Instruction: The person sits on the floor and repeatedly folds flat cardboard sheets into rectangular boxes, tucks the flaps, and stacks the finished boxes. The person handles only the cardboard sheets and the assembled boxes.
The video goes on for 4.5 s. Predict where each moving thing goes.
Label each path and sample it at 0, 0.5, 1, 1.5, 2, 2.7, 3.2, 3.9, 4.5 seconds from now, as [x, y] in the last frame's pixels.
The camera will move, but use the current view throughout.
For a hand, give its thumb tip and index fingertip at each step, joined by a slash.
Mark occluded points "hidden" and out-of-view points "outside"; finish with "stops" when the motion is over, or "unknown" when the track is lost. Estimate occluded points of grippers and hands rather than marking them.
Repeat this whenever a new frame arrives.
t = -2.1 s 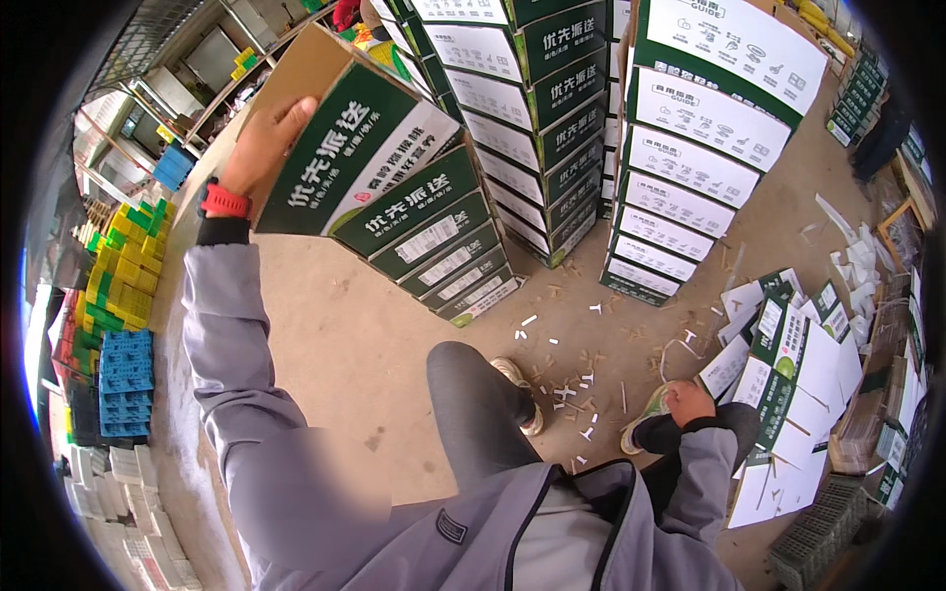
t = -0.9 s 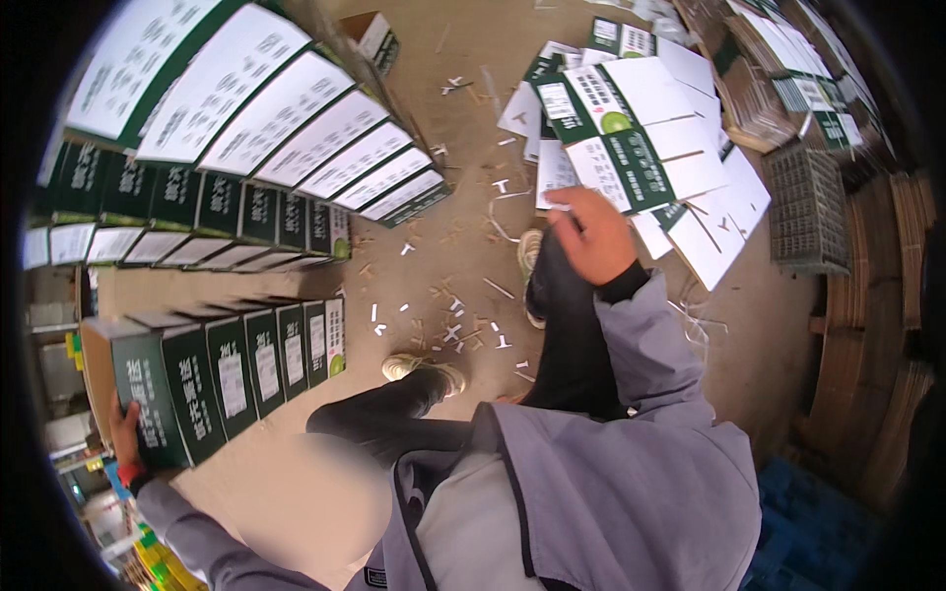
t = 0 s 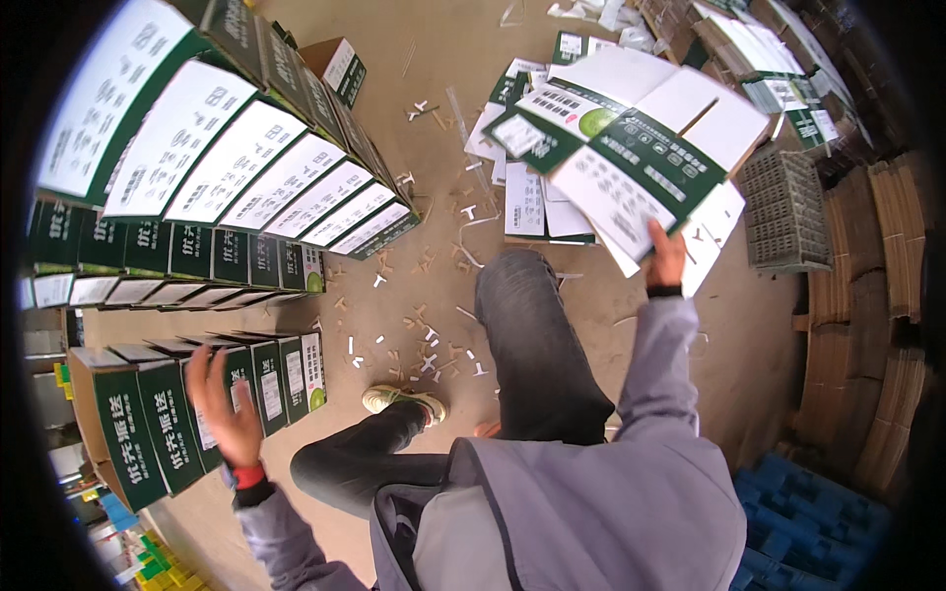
green and white cardboard box: [628, 148] [501, 112] [331, 324] [377, 345] [378, 341] [375, 339] [366, 349] [360, 376] [385, 346]
left hand: [232, 384]/[216, 355] [202, 265]/[203, 222] [226, 388]/[229, 374] [279, 363]/[280, 359] [324, 358]/[311, 339] [359, 381]/[343, 363] [348, 394]/[329, 375] [322, 373]/[282, 358] [362, 314]/[358, 308]
right hand: [650, 222]/[656, 206] [722, 277]/[718, 240] [454, 230]/[454, 201] [468, 267]/[474, 242] [442, 312]/[443, 285] [425, 289]/[431, 280] [414, 297]/[407, 285] [450, 403]/[431, 381] [405, 397]/[418, 382]

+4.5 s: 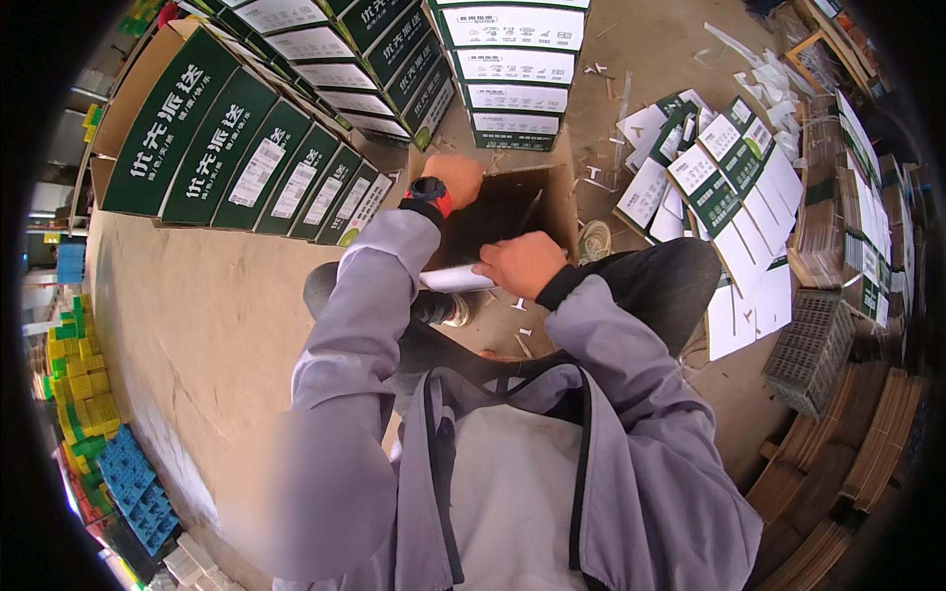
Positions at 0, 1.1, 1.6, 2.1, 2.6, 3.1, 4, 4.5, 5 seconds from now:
left hand: [475, 180]/[472, 174] [491, 234]/[483, 224] [482, 312]/[472, 305] [463, 262]/[467, 220] [493, 232]/[455, 186] [485, 237]/[469, 192] [490, 234]/[471, 191] [492, 229]/[473, 195] [486, 244]/[469, 201]
right hand: [482, 270]/[499, 265] [500, 247]/[516, 207] [541, 312]/[550, 286] [564, 253]/[551, 212] [526, 212]/[560, 172] [520, 221]/[547, 182] [520, 224]/[543, 182] [517, 229]/[538, 187] [517, 237]/[534, 193]

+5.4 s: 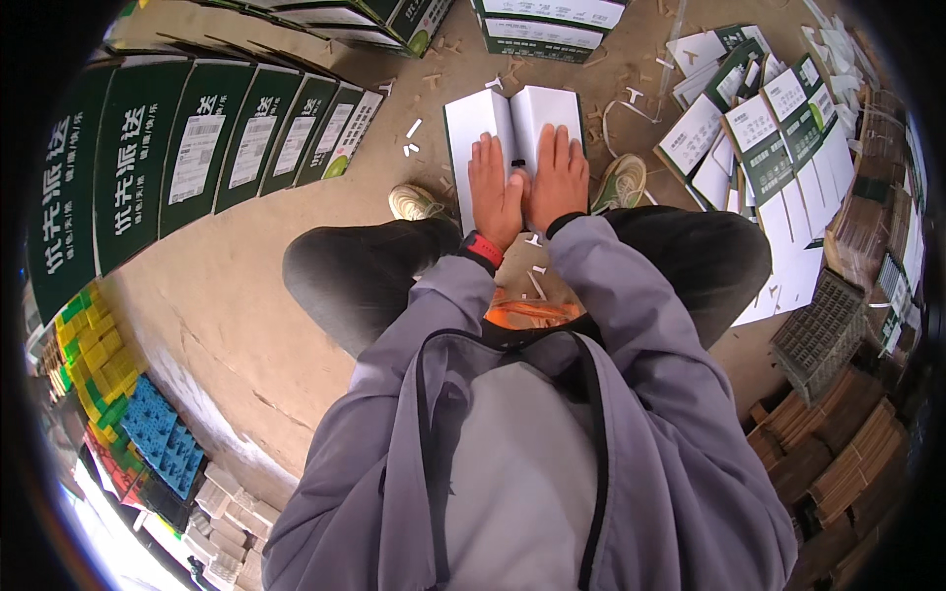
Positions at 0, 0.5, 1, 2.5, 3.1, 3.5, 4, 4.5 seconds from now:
green and white cardboard box: [516, 160] [514, 171] [552, 132] [519, 194] [507, 103] hidden hidden hidden
left hand: [522, 181]/[495, 141] [469, 161]/[450, 150] [421, 161]/[463, 158] [449, 191]/[443, 193] [390, 164]/[398, 186] [87, 296]/[62, 284] [83, 317]/[57, 321] [123, 374]/[97, 385]
right hand: [524, 174]/[551, 131] [558, 148]/[584, 127] [624, 187]/[613, 171] [538, 200]/[545, 194] [579, 249]/[601, 230] [869, 404]/[922, 337] unknown

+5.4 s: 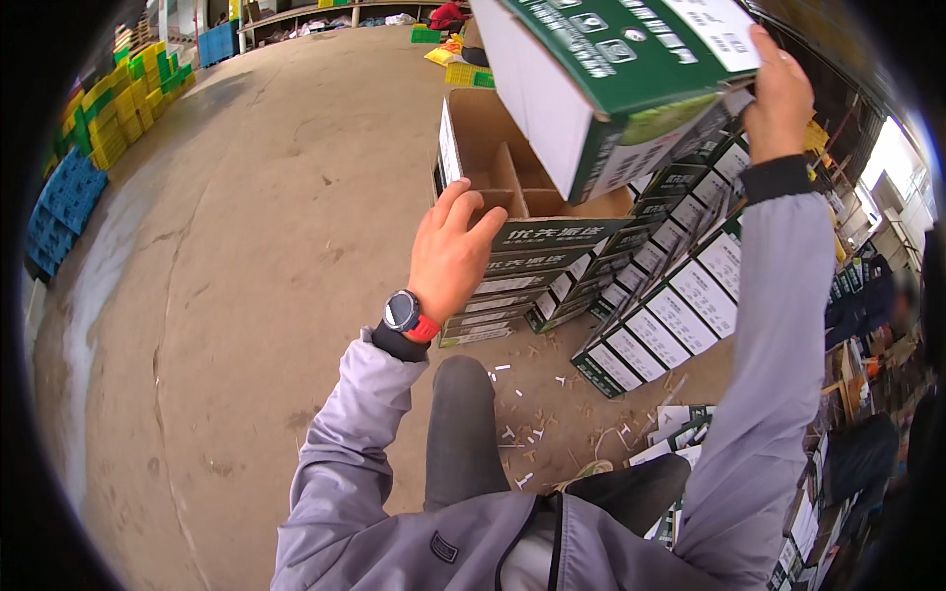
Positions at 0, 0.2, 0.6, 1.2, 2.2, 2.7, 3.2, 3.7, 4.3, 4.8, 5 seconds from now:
green and white cardboard box: [613, 81] [614, 90] [620, 139] [592, 125] [584, 122] [550, 85] [557, 96] stops
green and white cardboard box: [711, 484] [711, 484] [711, 484] [711, 484] [711, 484] [711, 484] [711, 484] [716, 484] [710, 482] [689, 500] [713, 508]
left hand: [484, 231]/[503, 214] [470, 221]/[487, 204] [514, 233]/[529, 216] [569, 100]/[584, 63] [591, 58]/[575, 72] [554, 72]/[548, 63] unknown
right hand: [759, 31]/[752, 34] [731, 27]/[738, 27] [532, 83]/[537, 79] [565, 395]/[565, 371] [572, 454]/[573, 453] [561, 447]/[562, 443] [673, 498]/[671, 495] [685, 477]/[699, 476] [649, 498]/[667, 503] [651, 528]/[647, 528] [678, 539]/[678, 539]

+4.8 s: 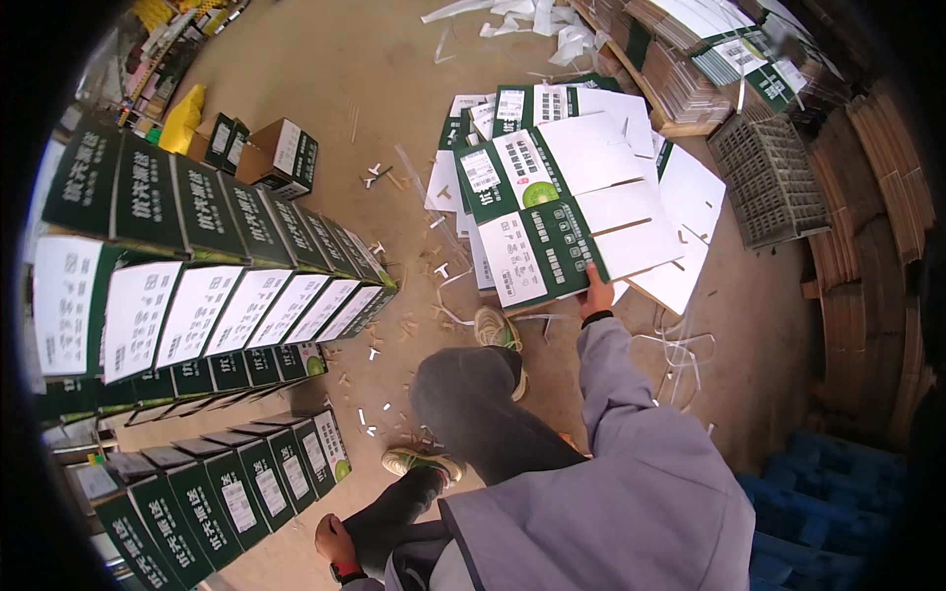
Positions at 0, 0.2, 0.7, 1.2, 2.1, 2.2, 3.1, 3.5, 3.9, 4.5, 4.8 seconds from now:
green and white cardboard box: [566, 207] [587, 212] [349, 440] [277, 506] [289, 477] [290, 480] [349, 473] [359, 484] [362, 482] [366, 479] [358, 495]
left hand: [330, 515]/[328, 514] [323, 515]/[319, 509] [228, 456]/[137, 472] [235, 534]/[231, 536] [249, 490]/[244, 485] [244, 498]/[243, 493] [303, 482]/[284, 484] [320, 468]/[293, 457] [376, 487]/[360, 481] [370, 484]/[362, 487] [306, 473]/[288, 461]
right hand: [593, 263]/[593, 261] [622, 268]/[622, 258] [694, 246]/[670, 196] [447, 289]/[429, 260] [434, 306]/[420, 282] [435, 305]/[421, 283] [403, 373]/[397, 315] [431, 413]/[412, 389] [422, 414]/[405, 395] [417, 403]/[400, 374] [414, 407]/[399, 384]

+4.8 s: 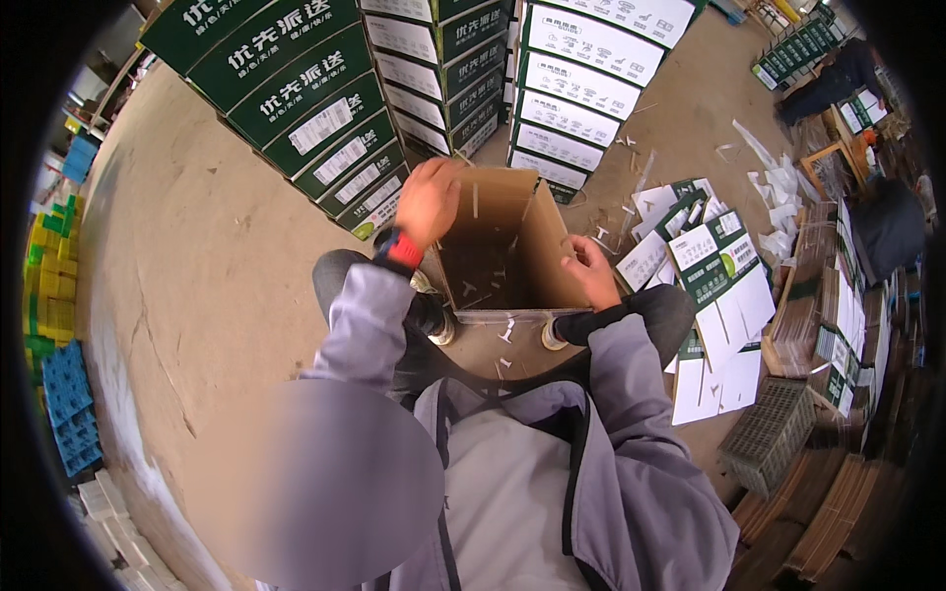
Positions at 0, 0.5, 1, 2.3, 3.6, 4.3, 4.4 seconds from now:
green and white cardboard box: [500, 244] [504, 246] [497, 244] [515, 236] [512, 260] [506, 245] [509, 244]
left hand: [452, 183]/[458, 160] [452, 150]/[433, 110] [444, 243]/[427, 214] [459, 221]/[453, 210] [497, 281]/[508, 250] [459, 170]/[454, 166] [436, 191]/[428, 194]
right hand: [563, 260]/[566, 239] [567, 262]/[569, 249] [569, 259]/[576, 256] [566, 246]/[581, 213] [525, 284]/[532, 249] [583, 287]/[580, 274] [615, 255]/[616, 235]

